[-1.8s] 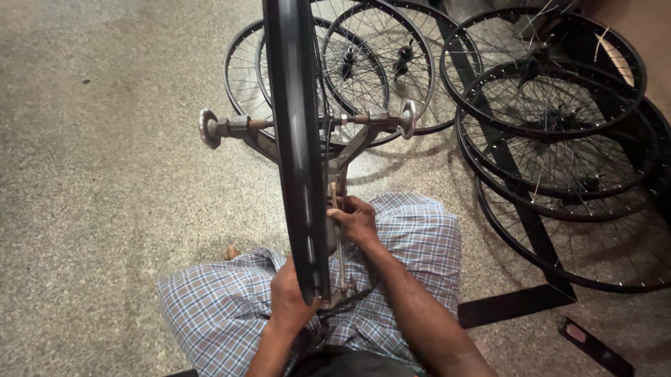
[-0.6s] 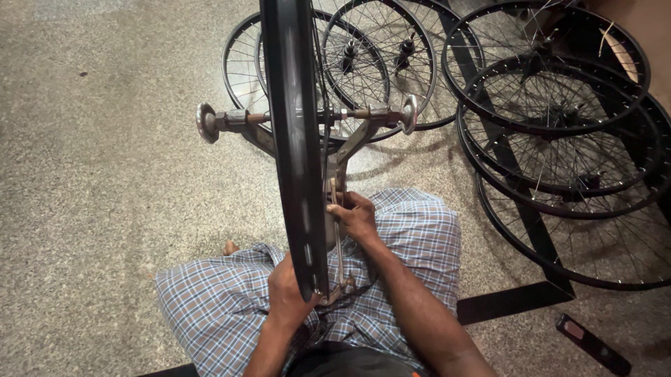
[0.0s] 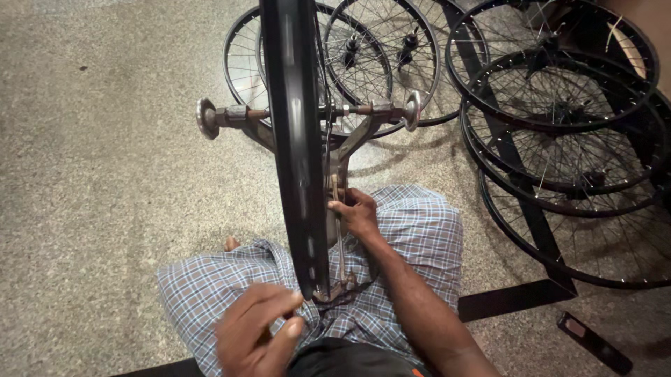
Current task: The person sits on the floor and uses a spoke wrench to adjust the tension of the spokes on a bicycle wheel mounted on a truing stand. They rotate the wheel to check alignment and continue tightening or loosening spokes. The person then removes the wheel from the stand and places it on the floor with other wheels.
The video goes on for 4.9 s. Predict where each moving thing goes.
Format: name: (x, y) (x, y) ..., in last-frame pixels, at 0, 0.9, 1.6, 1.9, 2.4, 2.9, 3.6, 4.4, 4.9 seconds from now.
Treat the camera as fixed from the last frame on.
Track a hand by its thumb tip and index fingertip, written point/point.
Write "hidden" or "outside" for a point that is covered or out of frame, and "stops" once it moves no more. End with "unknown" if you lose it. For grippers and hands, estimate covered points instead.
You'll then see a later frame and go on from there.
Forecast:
black spoked bicycle wheel: (298, 124) (295, 127) (275, 123) (286, 125) (302, 119) (296, 118) (297, 124) (280, 123) (300, 122)
small metal spoke wrench: hidden hidden (319, 221) (322, 226) (327, 236) (333, 248) (329, 233) (325, 219) (326, 230)
left hand: (303, 316)/(298, 303) (318, 283)/(315, 275) (294, 241)/(296, 239) (314, 240)/(316, 242) (321, 240)/(324, 233) (327, 247)/(330, 245) (327, 231)/(326, 221) (319, 221)/(321, 200) (317, 233)/(322, 230)
right hand: (331, 205)/(335, 197) (329, 206)/(334, 197) (322, 221)/(322, 207) (322, 233)/(316, 230) (332, 249)/(326, 232) (329, 271)/(324, 264) (327, 232)/(321, 214) (333, 221)/(326, 204) (323, 233)/(319, 220)

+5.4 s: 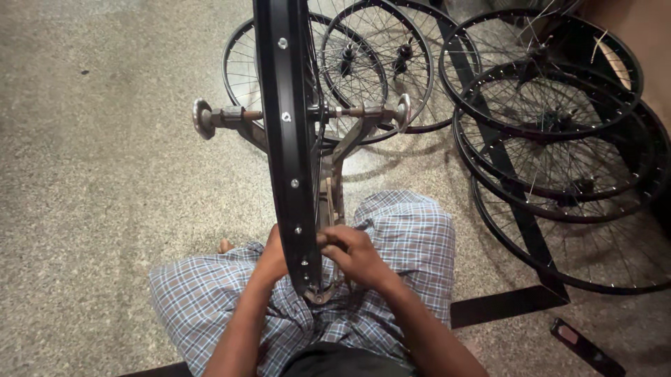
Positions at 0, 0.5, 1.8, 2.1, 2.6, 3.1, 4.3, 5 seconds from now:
black spoked bicycle wheel: (289, 124) (291, 123) (288, 123) (294, 123) (307, 125) (297, 120) (306, 122) (298, 123)
small metal spoke wrench: (322, 245) hidden (327, 262) (331, 251) (340, 224) (347, 202) hidden hidden
left hand: (320, 241)/(318, 239) (304, 254)/(320, 257) (308, 195)/(315, 188) (313, 225)/(314, 220) (316, 232)/(306, 211) (320, 232)/(316, 220) (249, 244)/(288, 231) (291, 254)/(291, 247)
right hand: (325, 250)/(320, 233) (322, 278)/(321, 269) (326, 273)/(327, 255) (333, 258)/(335, 243) (323, 248)/(315, 239) (342, 205)/(349, 195) (328, 202)/(331, 197) (326, 204)/(330, 195)

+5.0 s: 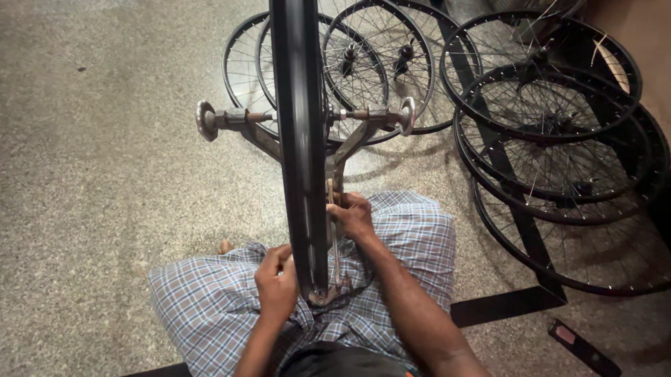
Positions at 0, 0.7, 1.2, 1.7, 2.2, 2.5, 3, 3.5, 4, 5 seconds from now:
left hand: (292, 257)/(292, 250) (314, 266)/(314, 254) (314, 268)/(312, 253) (317, 267)/(313, 253) (316, 268)/(313, 252) (317, 269)/(314, 253) (316, 269)/(315, 252) (318, 268)/(315, 253) (317, 264)/(317, 254) (311, 293)/(299, 282)

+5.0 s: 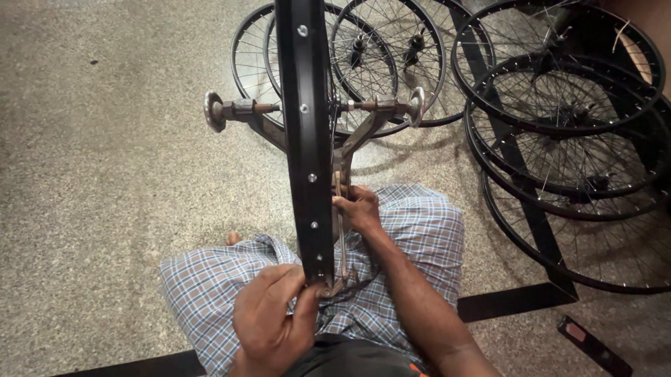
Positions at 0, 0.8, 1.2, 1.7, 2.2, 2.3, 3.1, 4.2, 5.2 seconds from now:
black spoked bicycle wheel: (307, 117) (295, 94) (322, 97) (328, 101) (318, 99) (322, 98) (276, 120) (285, 115) (286, 116)
small metal spoke wrench: hidden (354, 180) hidden hidden hidden hidden (317, 208) (319, 230) (322, 235)
left hand: (316, 283)/(304, 272) (296, 221)/(301, 212) (320, 180)/(320, 162) (322, 200)/(330, 202) (331, 214)/(331, 205) (330, 215)/(330, 204) (314, 201)/(309, 195) (322, 232)/(317, 232) (313, 231)/(304, 227)
right hand: (333, 200)/(337, 192) (354, 183)/(356, 170) (325, 202)/(321, 198) (327, 212)/(320, 201) (329, 218)/(323, 206) (331, 220)/(324, 205) (326, 215)/(322, 201) (326, 242)/(317, 230) (324, 243)/(319, 227)

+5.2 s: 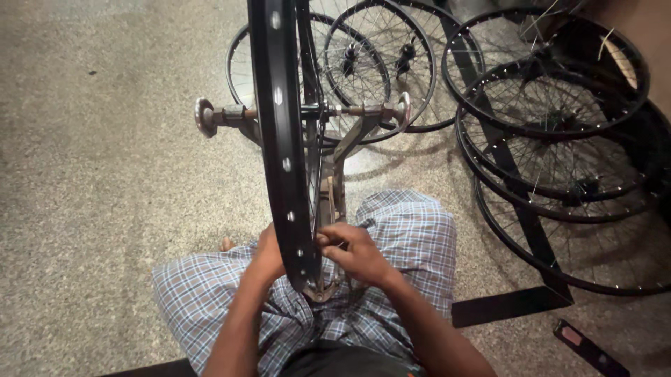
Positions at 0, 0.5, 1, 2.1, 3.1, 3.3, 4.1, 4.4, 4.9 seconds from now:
black spoked bicycle wheel: (285, 124) (285, 126) (282, 129) (313, 111) (337, 115) (340, 111) (335, 112) (332, 110) (335, 118)
small metal spoke wrench: (322, 243) (321, 218) (326, 222) hidden hidden hidden hidden hidden hidden
left hand: (313, 238)/(304, 235) (296, 230)/(299, 225) (310, 226)/(311, 223) (322, 225)/(327, 223) (325, 243)/(318, 230) (331, 234)/(320, 229) (327, 260)/(342, 250) (326, 238)/(330, 219) (320, 221)/(317, 224)
right hand: (324, 251)/(319, 234) (323, 219)/(325, 213) (337, 225)/(330, 213) (377, 214)/(397, 174) (335, 275)/(331, 256) (331, 271)/(331, 259) (331, 272)/(331, 267) (340, 253)/(337, 240) (334, 237)/(327, 231)

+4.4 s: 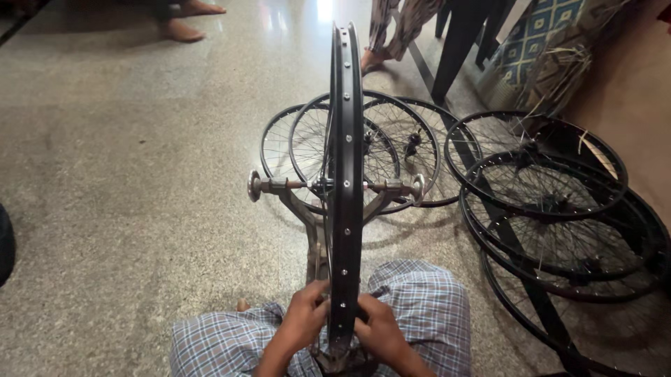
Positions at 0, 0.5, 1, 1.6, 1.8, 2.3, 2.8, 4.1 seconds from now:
black spoked bicycle wheel: (345, 188) (348, 195) (330, 200) (337, 206) (337, 206) (341, 204) (327, 204) (323, 204)
left hand: (333, 304)/(337, 285) (329, 286)/(325, 289) (335, 307)/(341, 295) (290, 258)/(288, 246) (297, 238)/(291, 198) (341, 247)/(314, 166) (297, 304)/(311, 305) (296, 325)/(301, 324)
right hand: (347, 319)/(344, 306) (341, 303)/(334, 297) (360, 287)/(360, 276) (341, 278)/(348, 280) (340, 279)/(350, 284) (342, 279)/(351, 282) (342, 277)/(347, 278) (340, 277)/(346, 276)

